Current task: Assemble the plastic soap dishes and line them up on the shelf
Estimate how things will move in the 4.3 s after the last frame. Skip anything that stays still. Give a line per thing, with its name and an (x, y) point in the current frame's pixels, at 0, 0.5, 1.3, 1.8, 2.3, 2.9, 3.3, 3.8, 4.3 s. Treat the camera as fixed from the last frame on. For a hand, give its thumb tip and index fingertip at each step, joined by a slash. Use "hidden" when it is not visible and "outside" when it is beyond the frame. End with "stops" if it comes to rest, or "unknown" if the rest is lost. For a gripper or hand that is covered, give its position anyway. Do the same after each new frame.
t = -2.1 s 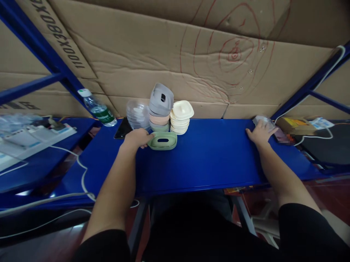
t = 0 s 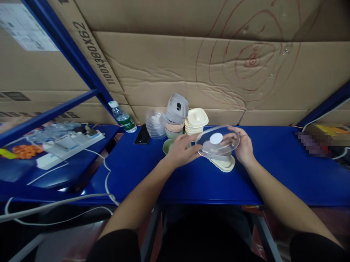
clear plastic soap dish lid: (218, 141) (140, 100) (155, 118) (156, 115) stops
gray slotted soap tray: (217, 149) (217, 149) (213, 149) (217, 142) (225, 145) (223, 148) stops
left hand: (199, 151)/(198, 145) (148, 120)/(143, 116) (167, 127)/(158, 117) (196, 146)/(197, 138) (207, 145)/(208, 138) (204, 148)/(211, 138) stops
right hand: (243, 133)/(228, 128) (233, 131)/(228, 129) (215, 163)/(211, 143) (218, 153)/(214, 141) (230, 155)/(224, 143) (228, 159)/(225, 144) (229, 159)/(225, 144) (228, 160)/(224, 146) (228, 160)/(224, 147)

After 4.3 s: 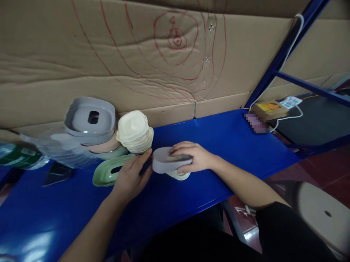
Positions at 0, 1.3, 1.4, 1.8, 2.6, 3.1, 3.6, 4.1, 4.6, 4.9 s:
gray slotted soap tray: (171, 160) outside outside (30, 123) (121, 166) (122, 166) (109, 174) stops
cream soap dish base: (179, 173) (179, 173) (179, 173) (179, 173) (179, 173) (179, 162) (176, 160) (178, 156) (173, 152) (144, 138)
left hand: (151, 165)/(153, 149) outside outside/(3, 157) (26, 162)/outside (92, 170)/(100, 169) (91, 161)/(85, 174) (155, 169)/(154, 163) (157, 166)/(155, 159) (176, 176)/(174, 161) (155, 160)/(152, 151)
right hand: (177, 174)/(171, 158) (180, 151)/(177, 136) (180, 151)/(177, 137) (180, 151)/(177, 137) (179, 160)/(179, 154) (184, 152)/(185, 153) (182, 153)/(181, 149) (183, 153)/(179, 150) (182, 150)/(179, 148) (175, 155)/(172, 144)

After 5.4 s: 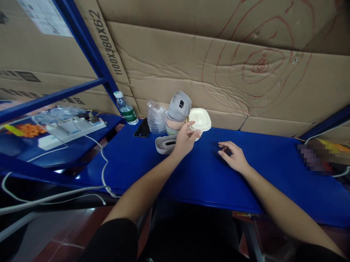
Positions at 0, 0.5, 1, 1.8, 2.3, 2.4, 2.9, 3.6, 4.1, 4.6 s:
left hand: (200, 130)/(195, 123) (200, 134)/(194, 120) (212, 168)/(214, 160) (215, 170)/(215, 155) (215, 170)/(217, 157) (215, 170)/(217, 157) (215, 173)/(215, 163) (214, 169)/(214, 160) stops
right hand: (220, 151)/(218, 145) (220, 151)/(219, 145) (221, 152)/(220, 145) (226, 145)/(229, 136) (241, 138)/(243, 142) (237, 139)/(239, 140) (219, 151)/(218, 151) (217, 159)/(214, 155) stops

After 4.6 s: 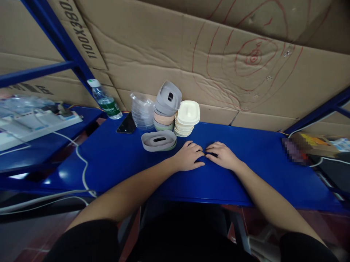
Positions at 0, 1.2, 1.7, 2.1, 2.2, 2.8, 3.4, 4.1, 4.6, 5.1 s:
gray slotted soap tray: (159, 140) (159, 140) (159, 140) (159, 140) (159, 140) (151, 140) (204, 138) (209, 148) (209, 151) (208, 152)
cream soap dish base: (189, 112) (196, 129) (207, 158) (205, 161) stops
left hand: (204, 164)/(203, 156) (195, 139)/(192, 126) (204, 159)/(201, 147) (190, 145)/(183, 144) (186, 143)/(177, 142) (177, 139)/(170, 142) (203, 155)/(197, 155) (200, 158)/(201, 139) (196, 157)/(196, 150) (195, 158)/(194, 153)
right hand: (206, 156)/(203, 154) (205, 157)/(202, 145) (210, 151)/(207, 147) (209, 152)/(206, 146) (209, 152)/(206, 145) (211, 149)/(207, 146) (204, 168)/(217, 131) (216, 162)/(216, 141) (215, 167)/(213, 141) (214, 169)/(211, 146)

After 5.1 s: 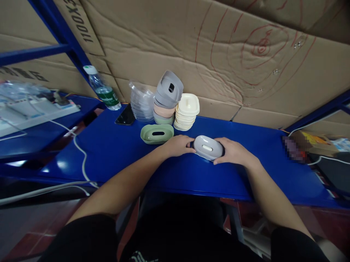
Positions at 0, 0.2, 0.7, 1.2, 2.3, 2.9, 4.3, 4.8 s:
clear plastic soap dish lid: (142, 92) (142, 92) (142, 92) (142, 92) (113, 59) (211, 133) (204, 138) (204, 141)
left hand: (195, 152)/(194, 147) (195, 152)/(193, 147) (192, 146)/(188, 140) (148, 104)/(136, 87) (122, 89)/(118, 86) (191, 125)/(191, 136) (197, 146)/(195, 127) (197, 150)/(194, 130)
right hand: (213, 164)/(211, 141) (213, 164)/(211, 141) (212, 159)/(211, 134) (211, 158)/(210, 135) (212, 155)/(211, 133) (216, 146)/(235, 124) (215, 149)/(216, 136) (216, 153)/(216, 140)

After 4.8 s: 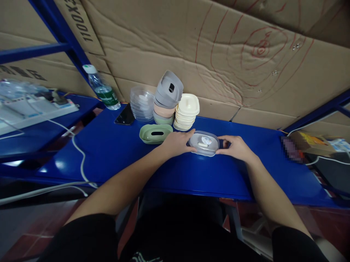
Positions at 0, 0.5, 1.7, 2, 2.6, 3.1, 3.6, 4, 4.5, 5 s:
clear plastic soap dish lid: (204, 141) (204, 142) (206, 143) (208, 142) (256, 132) (262, 130) (268, 134) stops
gray slotted soap tray: (203, 146) (203, 146) (206, 146) (207, 145) (256, 134) (262, 132) (268, 137) stops
cream soap dish base: (188, 104) (188, 104) (188, 104) (188, 104) (188, 104) (188, 104) (188, 104) (189, 106) (197, 114) (211, 141)
left hand: (197, 150)/(194, 130) (197, 150)/(195, 133) (196, 149)/(198, 134) (195, 147)/(197, 133) (196, 149)/(197, 139) (194, 143)/(196, 135) (183, 124)/(182, 111) (185, 118)/(185, 110) (184, 121)/(186, 116) (195, 140)/(199, 135)
right hand: (215, 153)/(216, 140) (215, 153)/(215, 140) (211, 158)/(209, 133) (213, 156)/(209, 134) (254, 140)/(262, 130) (253, 131)/(260, 124) (226, 140)/(225, 131) (223, 140)/(221, 132) (223, 140)/(221, 132) (222, 137)/(217, 131)

